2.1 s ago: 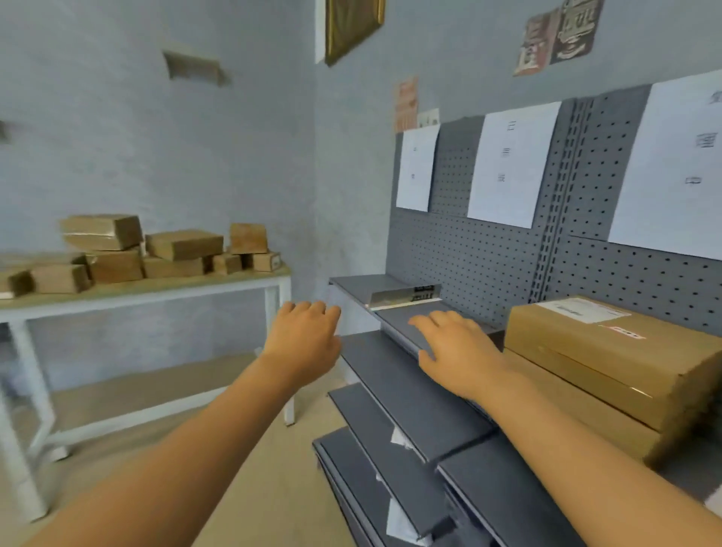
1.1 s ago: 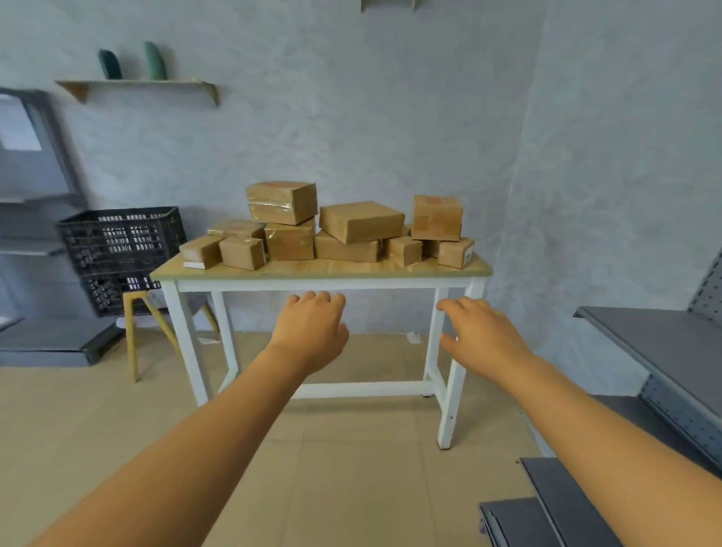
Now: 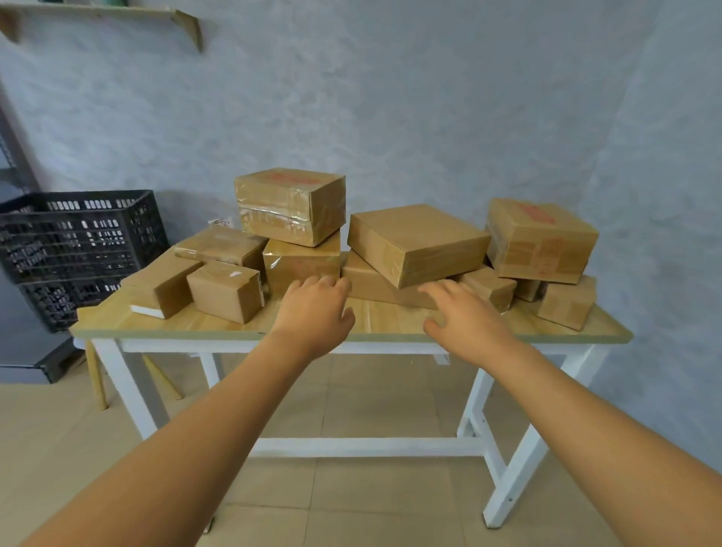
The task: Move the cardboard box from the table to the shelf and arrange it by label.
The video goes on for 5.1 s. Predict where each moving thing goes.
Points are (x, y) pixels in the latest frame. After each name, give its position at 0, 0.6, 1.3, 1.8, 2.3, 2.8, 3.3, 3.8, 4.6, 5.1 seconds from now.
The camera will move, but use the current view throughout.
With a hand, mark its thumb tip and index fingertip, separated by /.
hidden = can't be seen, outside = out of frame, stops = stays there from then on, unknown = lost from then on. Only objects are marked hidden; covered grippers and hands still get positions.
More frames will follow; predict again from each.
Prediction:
flat taped cardboard box labeled 已完成: (416, 244) (416, 244) (419, 241) (418, 237) (425, 209) (419, 148) (394, 154) (414, 177) (424, 179) (429, 200)
left hand: (351, 302)/(345, 287) (380, 233)/(368, 229) (393, 227)/(376, 245) (387, 225)/(380, 232) (380, 210)/(377, 212) (440, 169)/(402, 164) (419, 169)/(369, 167) (390, 185)/(374, 182) (380, 186)/(367, 175) (382, 202)/(375, 197)
right hand: (426, 315)/(420, 285) (439, 237)/(439, 222) (446, 229)/(465, 229) (442, 229)/(461, 233) (460, 217)/(453, 225) (416, 198)/(464, 160) (415, 197)/(415, 168) (451, 195)/(488, 191) (475, 188)/(463, 196) (487, 201)/(472, 209)

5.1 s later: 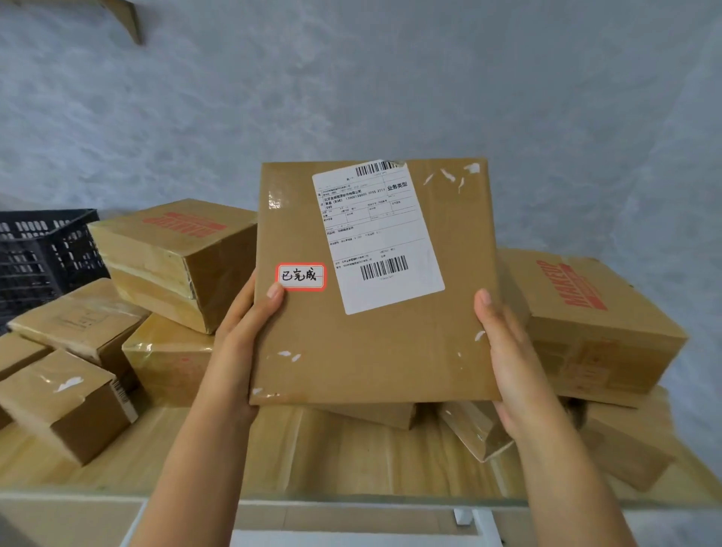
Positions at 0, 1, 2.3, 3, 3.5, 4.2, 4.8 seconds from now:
left hand: (283, 289)/(288, 268) outside/(481, 505) unknown

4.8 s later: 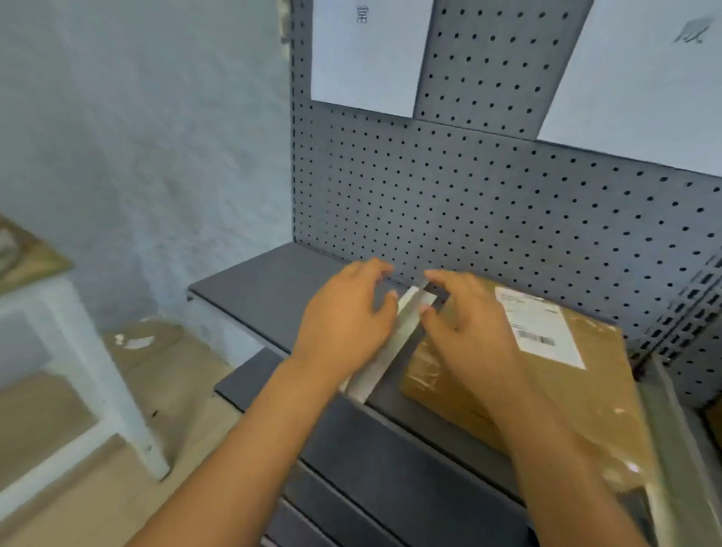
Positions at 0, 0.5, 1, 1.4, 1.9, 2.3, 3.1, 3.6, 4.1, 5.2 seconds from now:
left hand: (393, 289)/(392, 264) outside outside outside outside outside outside outside outside outside
right hand: (423, 304)/(422, 270) (15, 340)/(13, 296) outside outside outside outside outside outside outside outside

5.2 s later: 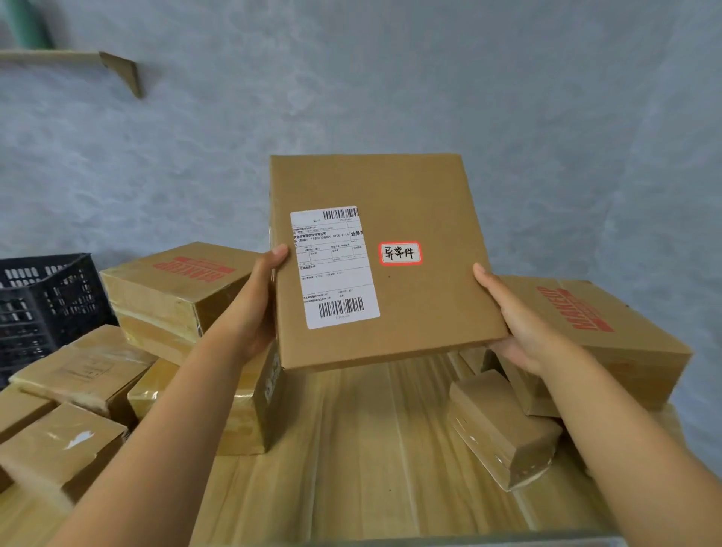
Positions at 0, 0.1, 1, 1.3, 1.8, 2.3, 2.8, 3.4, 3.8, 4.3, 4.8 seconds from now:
flat cardboard box labeled 异常件: (384, 262) (391, 257) (580, 246) outside hidden hidden hidden hidden hidden hidden hidden
left hand: (289, 248)/(321, 255) (295, 242)/(325, 250) (445, 233)/(463, 229) outside unknown
right hand: (467, 272)/(445, 277) (472, 269)/(450, 274) outside/(698, 298) unknown

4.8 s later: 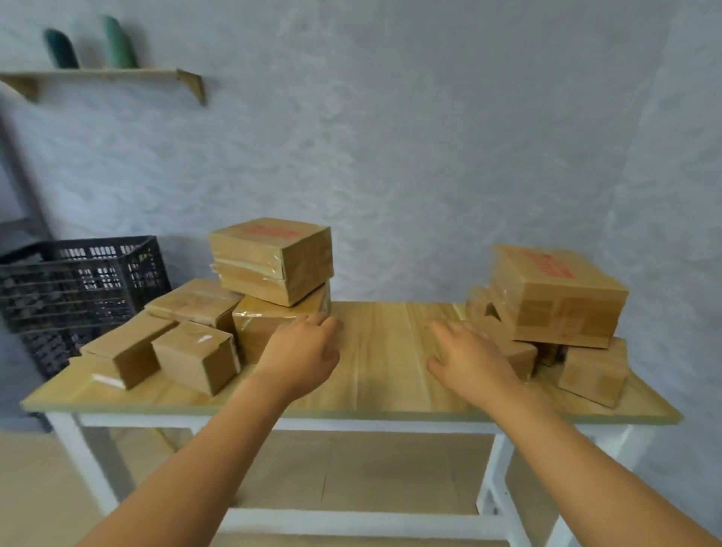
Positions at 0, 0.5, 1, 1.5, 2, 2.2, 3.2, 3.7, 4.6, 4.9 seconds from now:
cardboard box with red MAKEUP print: (272, 259) (272, 259) (272, 259) (256, 251) (260, 231) (262, 225) (266, 218) (257, 235) (261, 189) (252, 194)
left hand: (338, 342)/(340, 322) (197, 355)/(198, 333) (228, 293)/(224, 280) (214, 226)/(199, 227) (234, 225)/(226, 231) (232, 221)/(228, 225) (260, 201)/(241, 226) (239, 229)/(233, 237) (240, 216)/(236, 221) (203, 202)/(233, 215)
right hand: (429, 353)/(424, 319) (292, 339)/(285, 308) (332, 314)/(331, 292) (298, 234)/(318, 255) (301, 225)/(306, 235) (288, 213)/(307, 234) (263, 228)/(263, 201) (300, 246)/(308, 225) (283, 219)/(290, 220) (298, 216)/(294, 211)

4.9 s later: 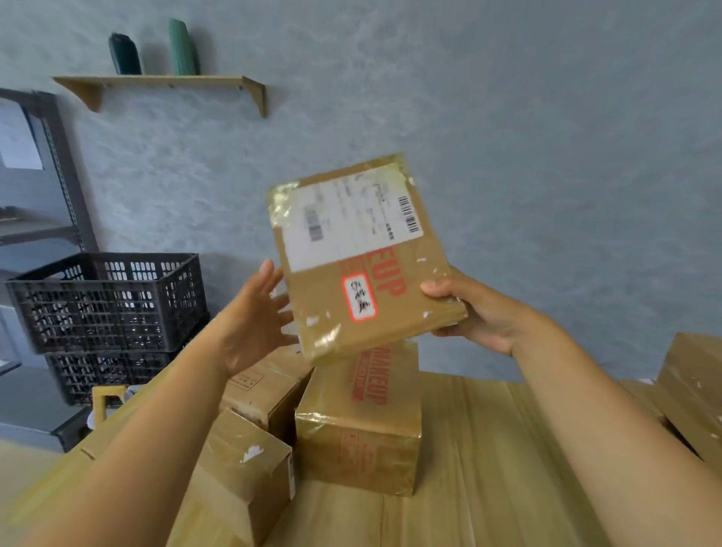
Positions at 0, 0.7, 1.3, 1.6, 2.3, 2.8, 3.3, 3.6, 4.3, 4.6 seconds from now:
cardboard box with red MAKEUP print: (361, 257) (382, 255) (438, 310) (465, 330) outside hidden hidden hidden hidden hidden
left hand: (282, 265)/(310, 269) (327, 271)/(322, 277) (350, 296)/(371, 304) (368, 305)/(396, 309) (520, 453)/(575, 488) unknown
right hand: (424, 291)/(404, 273) (436, 274)/(433, 262) (506, 296)/(468, 298) (537, 313)/(500, 316) outside unknown

